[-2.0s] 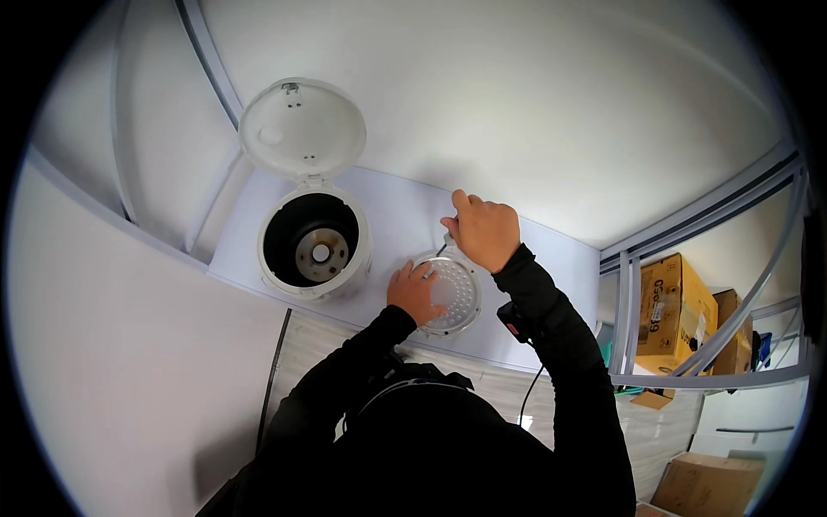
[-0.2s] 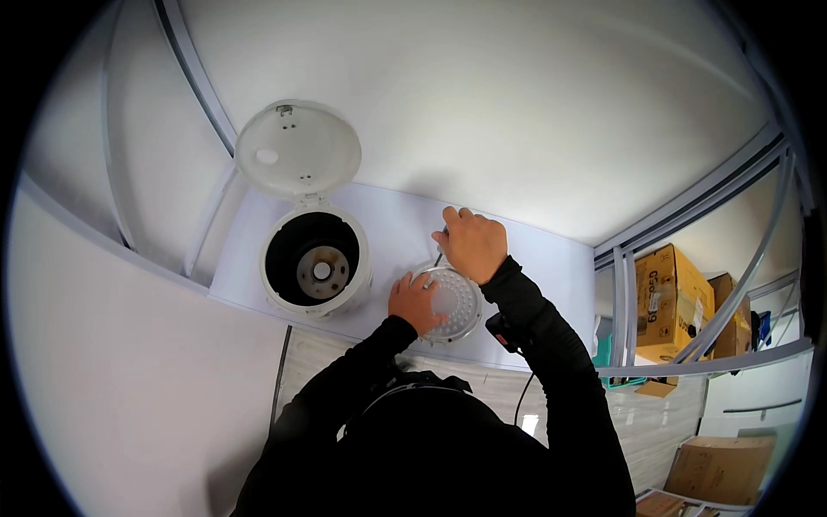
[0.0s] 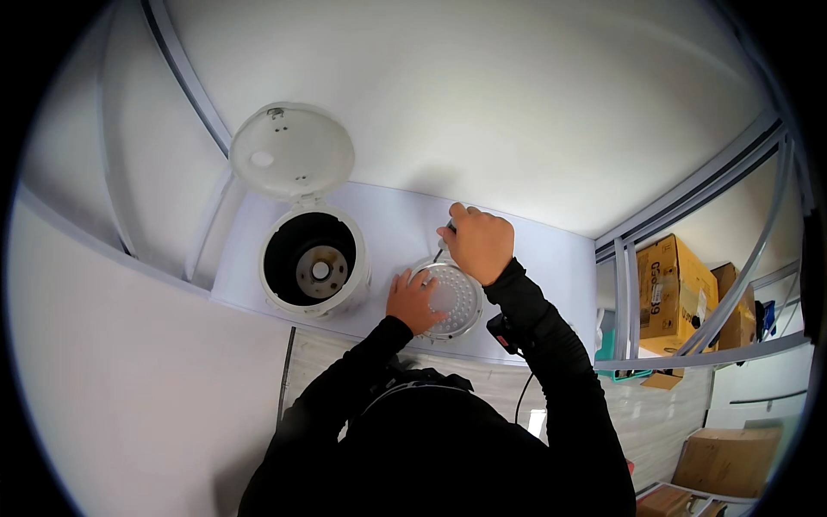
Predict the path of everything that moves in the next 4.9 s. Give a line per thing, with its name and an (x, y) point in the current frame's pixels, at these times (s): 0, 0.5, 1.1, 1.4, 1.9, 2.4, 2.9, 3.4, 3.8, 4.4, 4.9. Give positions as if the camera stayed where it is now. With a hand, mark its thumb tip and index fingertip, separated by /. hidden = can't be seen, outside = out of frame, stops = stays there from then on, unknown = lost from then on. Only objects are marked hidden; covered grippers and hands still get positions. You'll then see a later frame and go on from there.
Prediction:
gray-handled screwdriver: (445, 242) (473, 248) (493, 272) (490, 278) (487, 282) (488, 285) (428, 328) (405, 367) (478, 322) (446, 276) (428, 264)
left hand: (441, 316)/(433, 281) (408, 295)/(405, 281) (406, 300)/(402, 288) (405, 297)/(403, 292) (410, 269)/(413, 265) (399, 276)/(408, 272) (340, 308)/(349, 303) (331, 359)/(333, 345) (399, 335)/(392, 313) (410, 301)/(398, 279) (414, 304)/(402, 282)
right hand: (443, 232)/(460, 223) (483, 246)/(495, 234) (509, 274)/(520, 262) (503, 282)/(515, 269) (514, 289)/(524, 276) (521, 290)/(529, 277) (465, 339)/(462, 323) (441, 375)/(445, 358) (488, 327)/(505, 316) (452, 281)/(463, 255) (432, 269)/(441, 246)

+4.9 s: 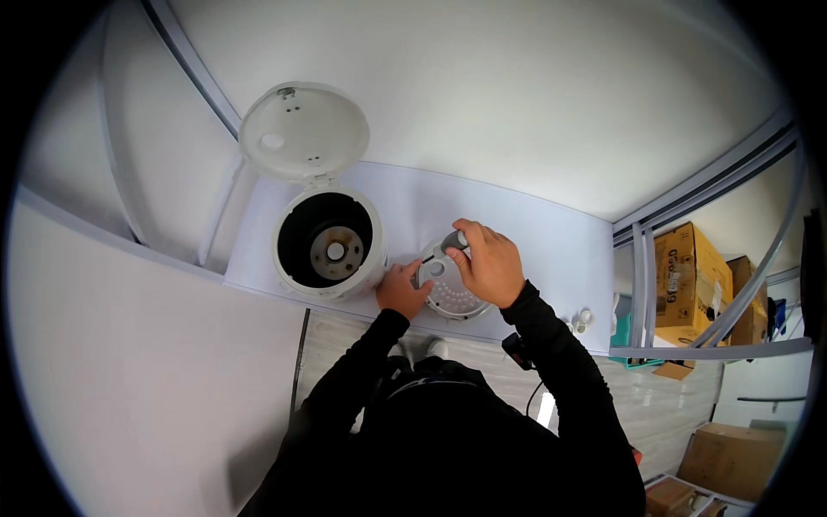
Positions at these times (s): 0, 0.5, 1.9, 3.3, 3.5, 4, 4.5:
gray-handled screwdriver: (446, 246) (440, 243) (428, 238) stops
right hand: (450, 250)/(460, 227) (443, 249)/(451, 226) (417, 229)/(434, 217) (430, 243)/(438, 220) (418, 243)/(428, 221) (426, 241)/(437, 228) (428, 229)/(442, 227)

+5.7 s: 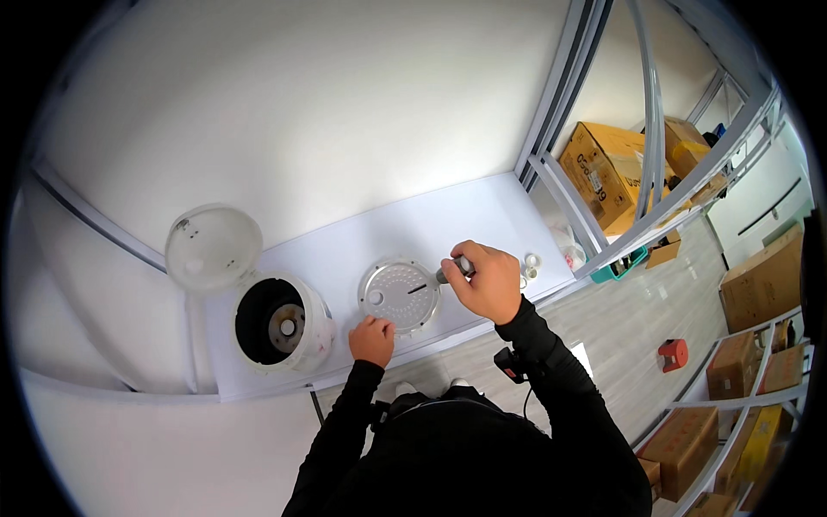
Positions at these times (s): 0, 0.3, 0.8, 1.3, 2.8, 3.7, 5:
gray-handled screwdriver: (443, 275) (462, 270) (507, 292) (510, 300) (477, 302) (403, 319) (375, 311)
left hand: (392, 326)/(387, 326) (385, 300)/(386, 298) (423, 307)/(427, 297) (427, 316)/(432, 309) (412, 327)/(408, 309) (396, 331)/(389, 316) (396, 331)/(390, 319)
right hand: (447, 262)/(458, 259) (496, 254)/(497, 250) (545, 276)/(542, 269) (546, 286)/(544, 272) (509, 281)/(499, 282) (414, 323)/(416, 301) (365, 308)/(391, 300)

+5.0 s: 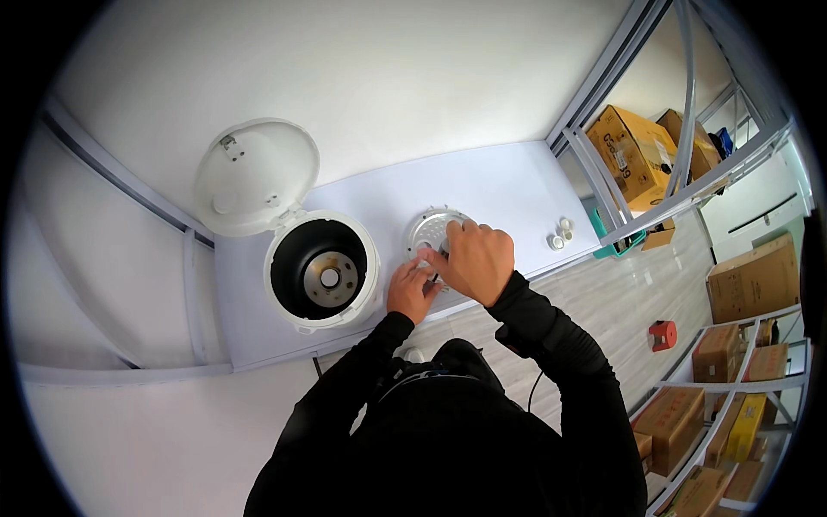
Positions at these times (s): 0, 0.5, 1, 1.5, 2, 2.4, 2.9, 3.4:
right hand: (430, 254)/(460, 246) (440, 259)/(454, 246) (440, 259)/(451, 239) (439, 265)/(451, 244) (432, 264)/(449, 244) (448, 262)/(453, 245) (439, 261)/(449, 248) (439, 262)/(448, 250)

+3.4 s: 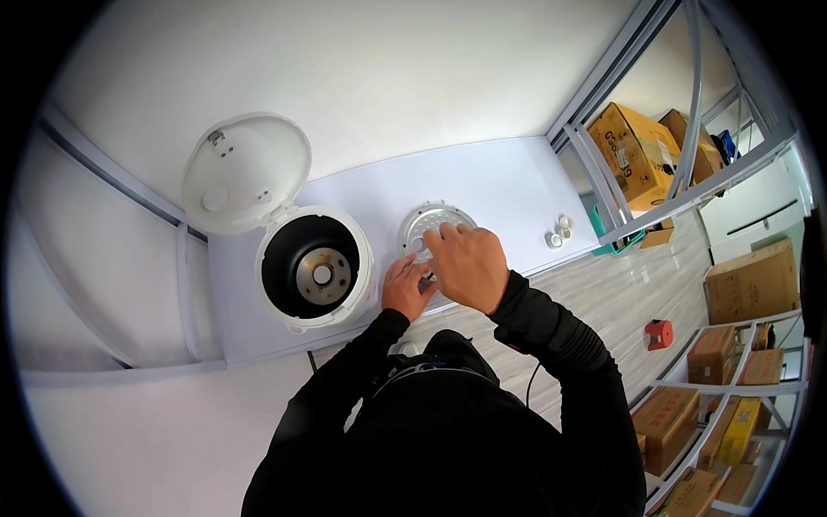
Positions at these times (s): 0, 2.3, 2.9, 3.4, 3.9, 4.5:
gray-handled screwdriver: (432, 269) (541, 219) (510, 234) (495, 230) stops
round dimpled metal inner lid: (437, 239) (437, 239) (437, 239) (437, 239) (437, 239) (442, 259)
left hand: (433, 285)/(427, 268) (460, 272)/(458, 268) (472, 282)/(469, 271) (483, 274)/(480, 265) (466, 272)/(455, 256) (460, 302)/(457, 291)
right hand: (433, 260)/(443, 249) (540, 222)/(549, 216) (511, 257)/(514, 243) (507, 251)/(512, 234) (523, 256)/(524, 241) (500, 265)/(496, 251)

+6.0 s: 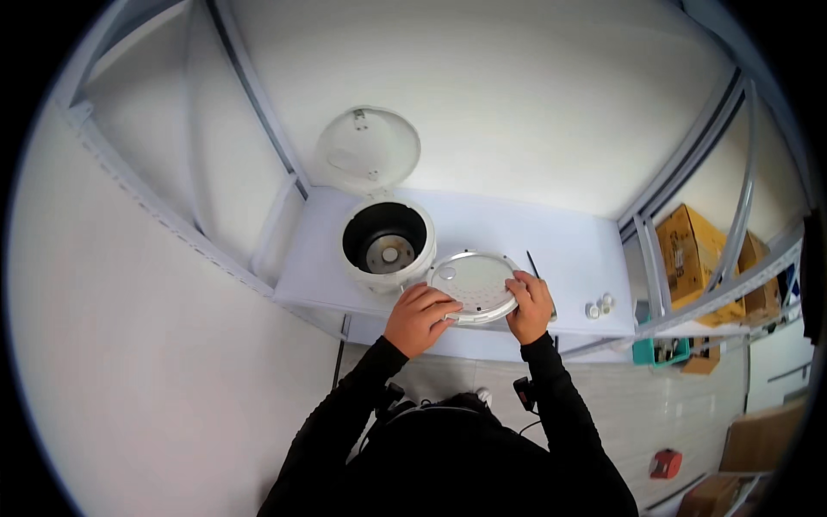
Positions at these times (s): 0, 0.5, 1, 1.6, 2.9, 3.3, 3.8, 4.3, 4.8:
white round steam valve cap: (592, 310) (592, 310) (592, 310) hidden (599, 280) (597, 279) (603, 297) (593, 303) (587, 308)
white plastic steam valve body: (603, 308) (603, 308) (603, 308) hidden (614, 283) (623, 289) (614, 301) (603, 306) (595, 312)
left hand: (451, 321)/(459, 305) (464, 326)/(473, 314) (480, 328)/(481, 318) (547, 314)/(550, 302) (594, 291)/(598, 268) (590, 287)/(593, 261) (593, 309)/(602, 288) (582, 315)/(593, 290) (574, 320)/(580, 301)
right hand: (514, 295)/(510, 281) (515, 310)/(511, 297) (517, 303)/(511, 288) (589, 301)/(591, 286) (611, 296)/(620, 273) (616, 299)/(629, 281) (609, 313)/(621, 299) (598, 320)/(606, 311) (593, 324)/(602, 315)

